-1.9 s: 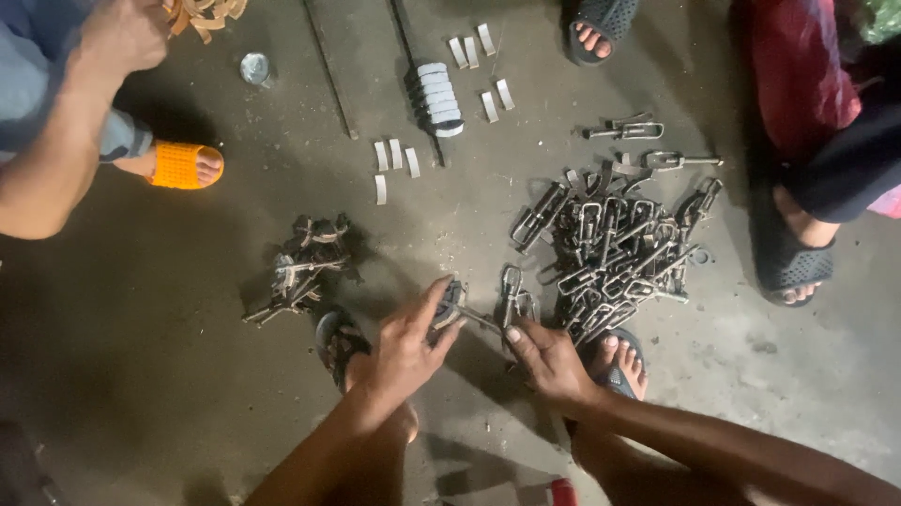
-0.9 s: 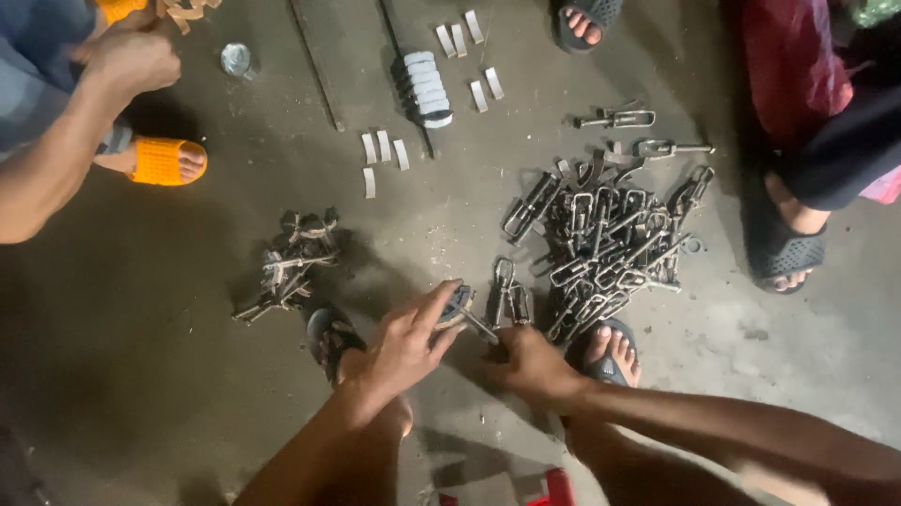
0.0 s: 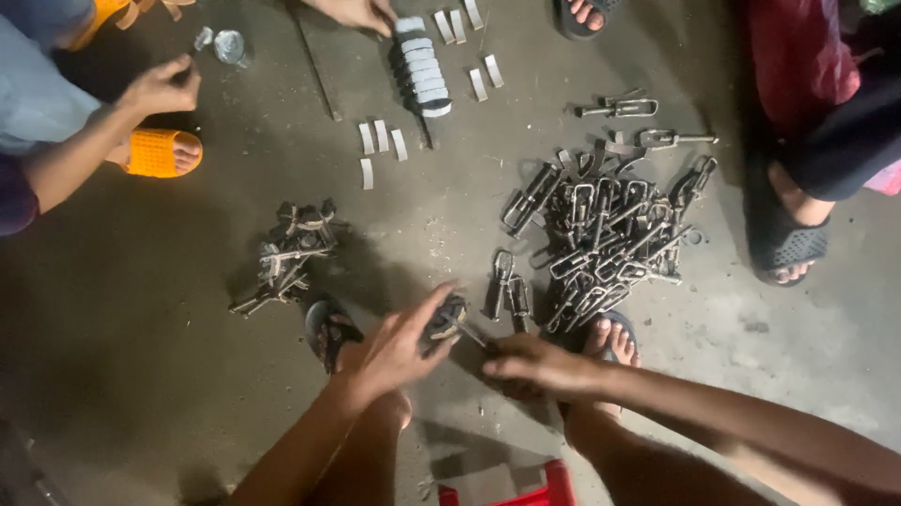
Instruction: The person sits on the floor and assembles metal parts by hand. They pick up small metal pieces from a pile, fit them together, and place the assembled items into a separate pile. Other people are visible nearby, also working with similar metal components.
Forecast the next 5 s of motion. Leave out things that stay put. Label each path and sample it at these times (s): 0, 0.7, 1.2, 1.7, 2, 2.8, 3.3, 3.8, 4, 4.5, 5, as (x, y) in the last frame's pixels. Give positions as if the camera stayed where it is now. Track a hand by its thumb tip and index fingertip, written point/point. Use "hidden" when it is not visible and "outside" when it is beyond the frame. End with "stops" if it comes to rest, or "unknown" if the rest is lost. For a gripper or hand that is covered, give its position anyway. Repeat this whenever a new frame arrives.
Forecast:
metal screw clamp with clutch shoe: (453, 320) (444, 300) (458, 313) (463, 312) (462, 313) (459, 308) (450, 303) (448, 302) (448, 299) (449, 300) (460, 303)
left hand: (456, 344)/(456, 286) (445, 322)/(434, 276) (462, 334)/(458, 285) (466, 334)/(463, 284) (466, 331)/(462, 283) (462, 332)/(458, 282) (451, 324)/(443, 275) (450, 321)/(439, 276) (448, 319)/(441, 277) (446, 324)/(439, 279) (457, 327)/(460, 282)
right hand: (468, 372)/(479, 351) (476, 345)/(476, 328) (458, 331)/(461, 315) (465, 317)/(470, 312) (468, 318)/(470, 313) (468, 314)/(474, 309) (476, 361)/(482, 318) (486, 338)/(492, 332) (495, 335)/(500, 337) (491, 316)/(498, 348) (471, 377)/(486, 357)

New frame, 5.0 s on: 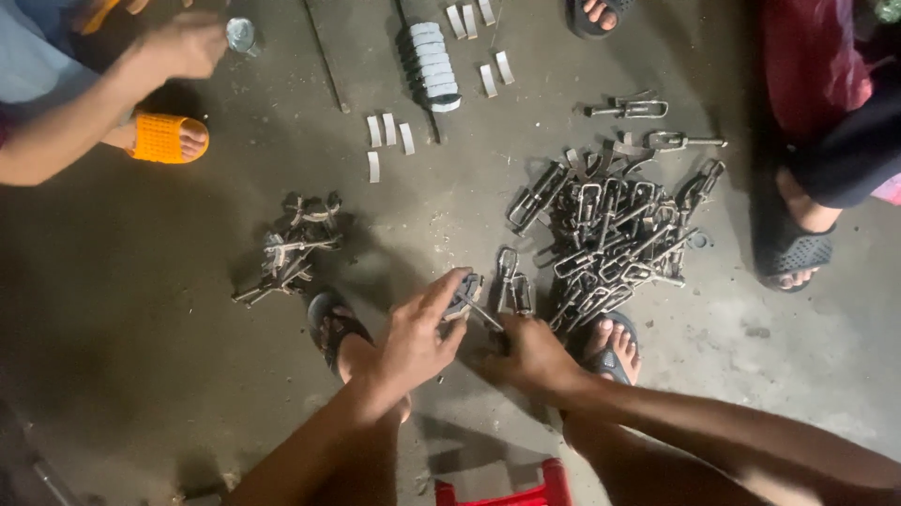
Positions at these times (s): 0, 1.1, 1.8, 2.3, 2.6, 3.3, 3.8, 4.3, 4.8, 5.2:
metal screw clamp with clutch shoe: (466, 298) (471, 313) (459, 300) (452, 282) (451, 283) (442, 288) (464, 271) (457, 291) (434, 286) (432, 286)
left hand: (463, 321)/(467, 277) (471, 332)/(478, 291) (468, 299)/(451, 232) (467, 328)/(470, 318) (487, 322)/(494, 283) (478, 320)/(494, 288) (467, 306)/(413, 224) (467, 315)/(475, 260) (435, 303)/(437, 253) (435, 301)/(432, 248)
right hand: (474, 372)/(490, 352) (469, 372)/(472, 373) (476, 343)/(481, 338) (488, 335)/(490, 326) (483, 332)/(486, 325) (484, 338)/(487, 328) (495, 310)/(502, 329) (495, 310)/(508, 332) (524, 372)/(519, 358) (513, 369)/(504, 348)

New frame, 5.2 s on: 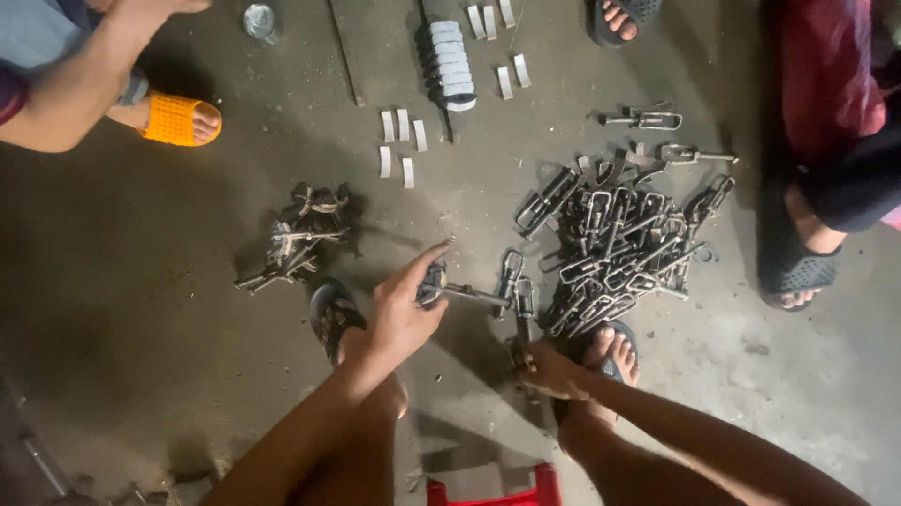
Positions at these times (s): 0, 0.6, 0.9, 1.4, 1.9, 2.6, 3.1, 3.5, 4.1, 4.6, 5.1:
metal screw clamp with clutch shoe: (442, 285) (446, 292) (450, 300) (448, 293) (444, 282) (430, 269) (345, 233) (312, 217) (334, 220) stops
metal socket wrench: (522, 363) (505, 310) (505, 313) (508, 305) (504, 292) (495, 282) (485, 315) (502, 349) stops
metal screw clamp: (543, 198) (543, 198) (543, 198) (543, 198) (543, 198) (543, 198) (543, 198) (543, 198) (543, 198) (537, 211) (502, 207)
left hand: (443, 301)/(444, 248) (459, 313)/(457, 288) (468, 325)/(463, 305) (473, 317)/(467, 296) (455, 299)/(447, 274) (446, 280)/(435, 246) (348, 257)/(350, 232) (296, 233)/(292, 228) (320, 241)/(304, 228) (352, 242)/(341, 216) (435, 298)/(440, 276)
right hand: (514, 374)/(506, 352) (483, 321)/(504, 304) (481, 311)/(506, 302) (492, 295)/(507, 296) (503, 274)/(504, 286) (491, 265)/(493, 281) (479, 327)/(476, 318) (502, 363)/(499, 347) (531, 307)/(524, 298) (539, 215)/(534, 210) (498, 232)/(499, 219)

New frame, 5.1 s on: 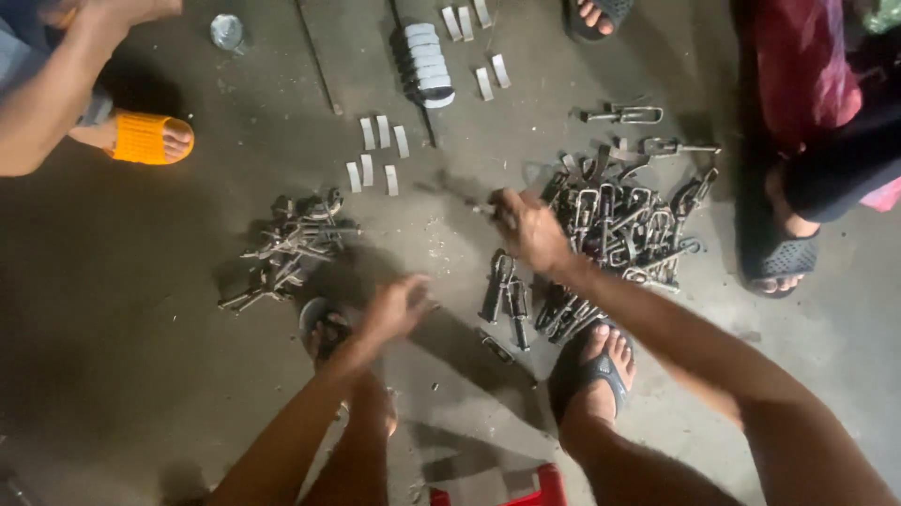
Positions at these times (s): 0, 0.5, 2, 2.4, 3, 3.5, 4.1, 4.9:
metal screw clamp: (490, 211) (426, 275) (361, 287) (385, 250) stops
curved grey clutch shoe: (438, 97) (438, 97) (421, 95) (426, 262) (416, 254) stops
curved white and tan lining strip: (391, 180) (391, 180) (391, 180) (391, 180) (391, 180) (391, 180) (394, 171) (421, 191)
left hand: (426, 305)/(430, 282) (410, 262)/(418, 245) (353, 285)/(353, 287) (366, 250)/(362, 245) (390, 245)/(383, 238) stops
right hand: (487, 235)/(487, 222) (439, 292)/(448, 291) (421, 120)/(427, 97) (450, 260)/(452, 269) (442, 264)/(437, 266) (445, 234)/(448, 241) (406, 200)/(415, 175) (421, 205)/(435, 210)

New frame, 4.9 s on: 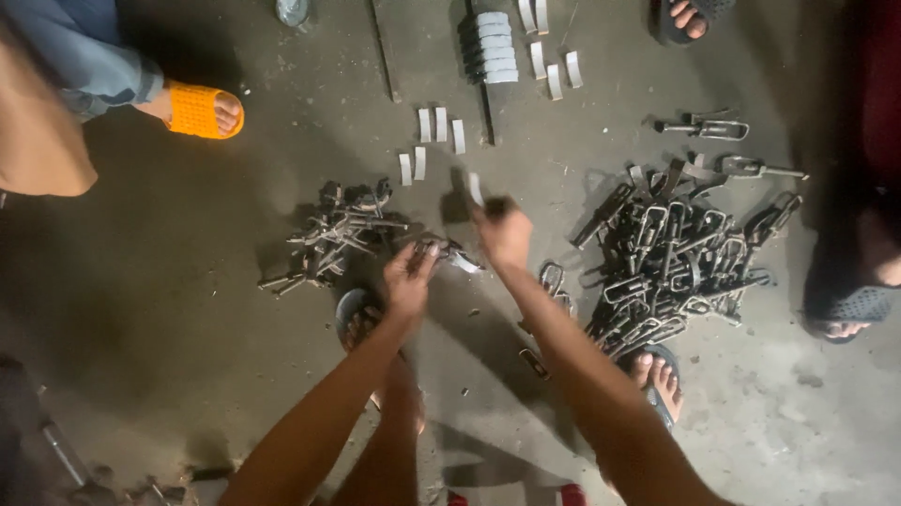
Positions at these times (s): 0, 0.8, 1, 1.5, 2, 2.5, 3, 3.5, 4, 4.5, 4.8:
curved white and tan lining strip: (476, 188) (466, 265) (467, 261) (468, 261) (467, 261) (467, 260) (466, 260) (464, 263) hidden hidden hidden
curved dark metal plate: hidden hidden hidden hidden hidden (493, 243) (496, 256) (495, 271) (480, 260) (469, 263) (466, 265)
left hand: (437, 249)/(429, 238) (441, 245)/(435, 236) (441, 246)/(434, 238) (448, 241)/(440, 234) (446, 242)/(439, 233) (441, 242)/(435, 233) (443, 242)/(436, 233) (442, 242)/(436, 233) (445, 240)/(441, 232) (451, 249)/(445, 238) (456, 248)/(450, 236)
right hand: (475, 203)/(487, 209) (475, 265)/(476, 275) (476, 257)/(477, 274) (596, 244)/(621, 233) (595, 239)/(606, 238) (510, 259)/(520, 244) (509, 264)/(515, 249) (488, 287)/(494, 284) (471, 284)/(475, 276) (471, 282)/(476, 261) (464, 279)/(463, 250)

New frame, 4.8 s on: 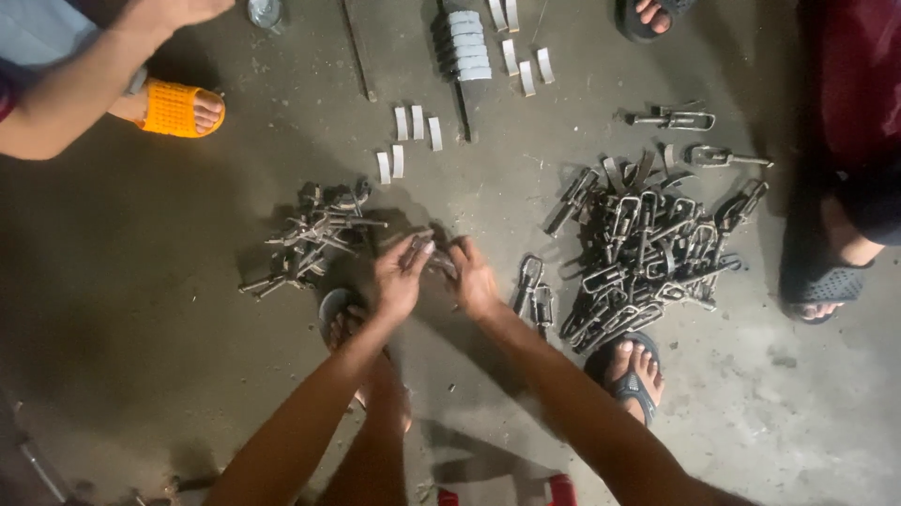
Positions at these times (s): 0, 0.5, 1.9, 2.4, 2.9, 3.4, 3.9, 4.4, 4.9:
metal screw clamp: (424, 249) (432, 257) (527, 323) (529, 326) (529, 324) (529, 324) (528, 325) (525, 321) (505, 298)
curved grey clutch shoe: hidden hidden (514, 302) (515, 304) (515, 302) (515, 302) (513, 302) (508, 300) (485, 287)
curved white and tan lining strip: hidden hidden (531, 308) hidden hidden hidden hidden hidden (494, 296)
curved dark metal plate: (443, 263) (443, 249) (539, 300) (531, 302) (530, 298) (532, 296) (529, 297) (526, 293) (503, 291)
left hand: (433, 246)/(427, 234) (446, 266)/(411, 234) (523, 328)/(540, 273) (515, 335)/(524, 274) (519, 335)/(528, 274) (520, 332)/(528, 273) (519, 329)/(526, 273) (511, 334)/(513, 282) (493, 311)/(499, 263)
right hand: (442, 277)/(441, 248) (439, 254)/(440, 244) (537, 306)/(539, 297) (532, 308)/(531, 308) (531, 308)/(532, 307) (534, 308)/(532, 305) (530, 310)/(528, 306) (531, 308)/(528, 303) (547, 343)/(550, 332)

